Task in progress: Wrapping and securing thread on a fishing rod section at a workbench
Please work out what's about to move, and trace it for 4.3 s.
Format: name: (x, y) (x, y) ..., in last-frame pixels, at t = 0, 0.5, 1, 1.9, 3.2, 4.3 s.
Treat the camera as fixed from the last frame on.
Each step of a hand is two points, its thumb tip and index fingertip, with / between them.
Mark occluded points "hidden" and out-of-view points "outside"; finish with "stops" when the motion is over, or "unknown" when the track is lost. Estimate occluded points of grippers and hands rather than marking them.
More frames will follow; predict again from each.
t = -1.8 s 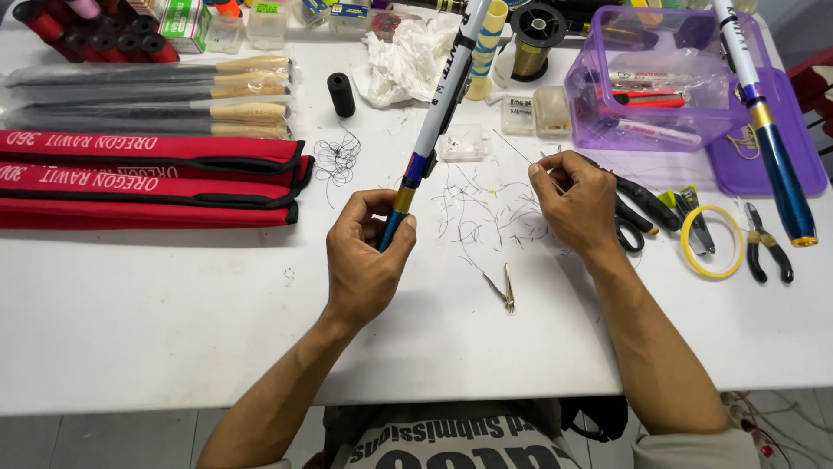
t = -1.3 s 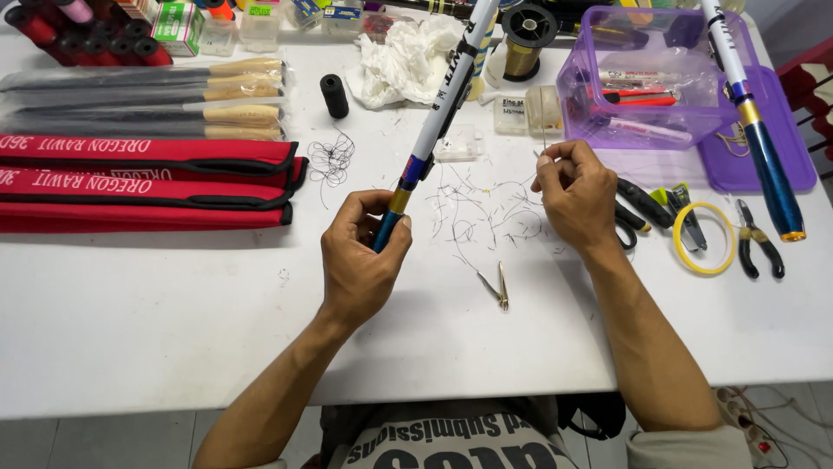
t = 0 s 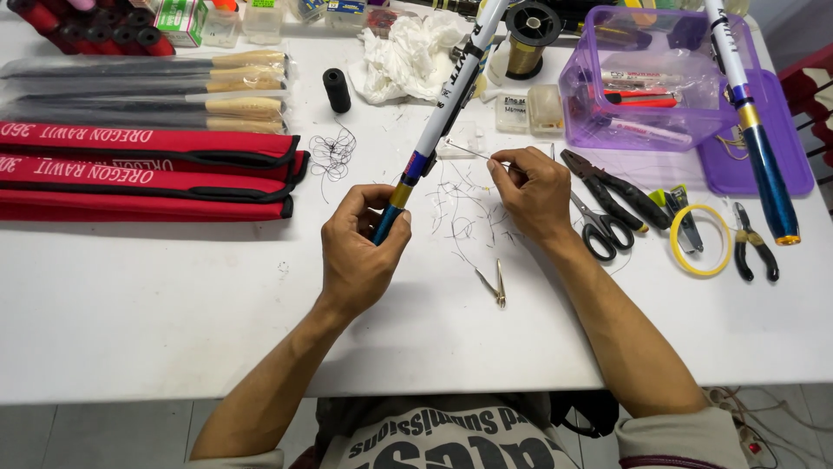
white and blue fishing rod: (440, 117) (441, 117) (441, 117) (448, 122) (451, 127) (448, 136)
thin needle-like stick: (482, 155) (481, 158) (483, 155) (468, 219) (478, 202) hidden
left hand: (406, 218)/(398, 198) (405, 218)/(399, 198) (407, 220)/(399, 200) (414, 220)/(406, 199) (416, 221)/(408, 201) (382, 185)/(410, 217)
right hand: (494, 160)/(494, 160) (493, 162)/(493, 162) (495, 161)/(497, 162) (495, 225)/(499, 220) (517, 210)/(522, 208) (600, 168)/(583, 178)

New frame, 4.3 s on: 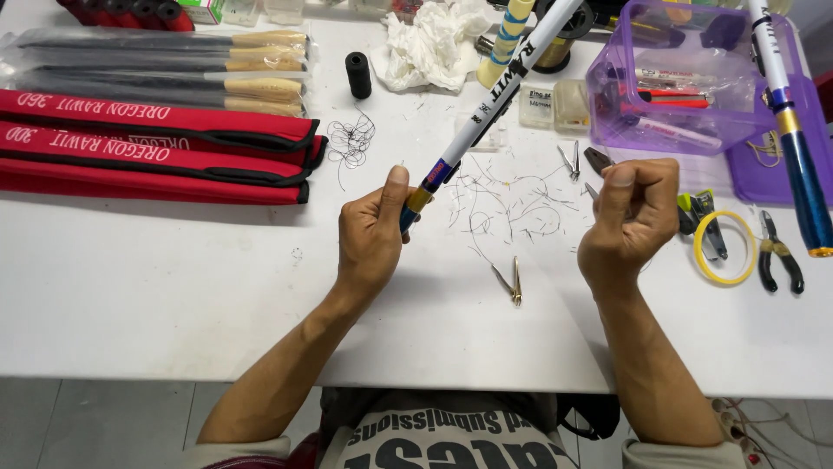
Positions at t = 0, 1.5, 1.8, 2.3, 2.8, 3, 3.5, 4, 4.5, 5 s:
white and blue fishing rod: (475, 125) (453, 101) (474, 113) (499, 134) (547, 163) (557, 168) (567, 167) (571, 166) (513, 134) (510, 135)
metal nail clipper: (510, 284) (510, 284) (510, 284) (501, 278) (588, 176) (615, 147) (653, 134) (664, 128) (530, 181) (529, 191)
left hand: (404, 173)/(429, 207) (415, 189)/(403, 184) (424, 193)/(419, 178) (453, 234)/(449, 226) (486, 262)/(483, 253) (491, 266)/(493, 261) (508, 239)/(505, 257) (516, 249)/(503, 223) (474, 226)/(475, 211) (479, 228)/(470, 195)
right hand: (631, 166)/(611, 176) (531, 149)/(541, 159) (523, 152)/(543, 166) (505, 292)/(512, 286) (577, 198)/(579, 184) (592, 170)/(607, 144) (583, 167)/(636, 135) (586, 168)/(647, 132) (488, 239)/(524, 182) (481, 247)/(522, 192)

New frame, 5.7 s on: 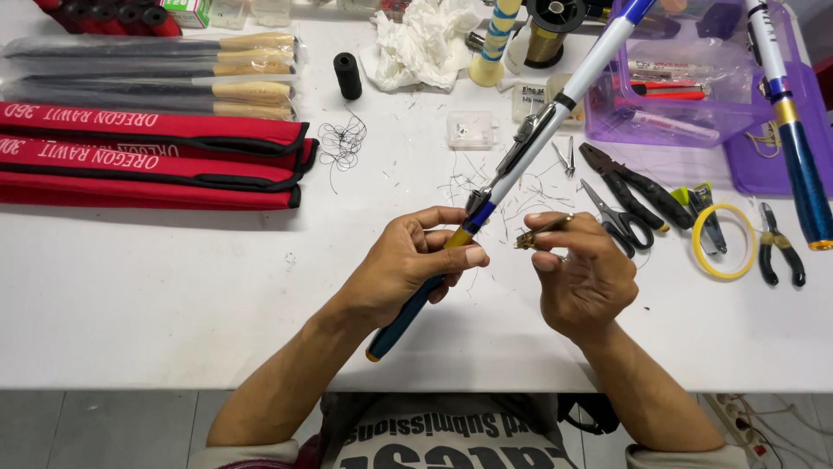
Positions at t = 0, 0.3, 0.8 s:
metal nail clipper: (541, 233) (519, 255) (499, 261)
right hand: (532, 257)/(539, 241) (512, 282)/(563, 247) (496, 287)/(539, 266)

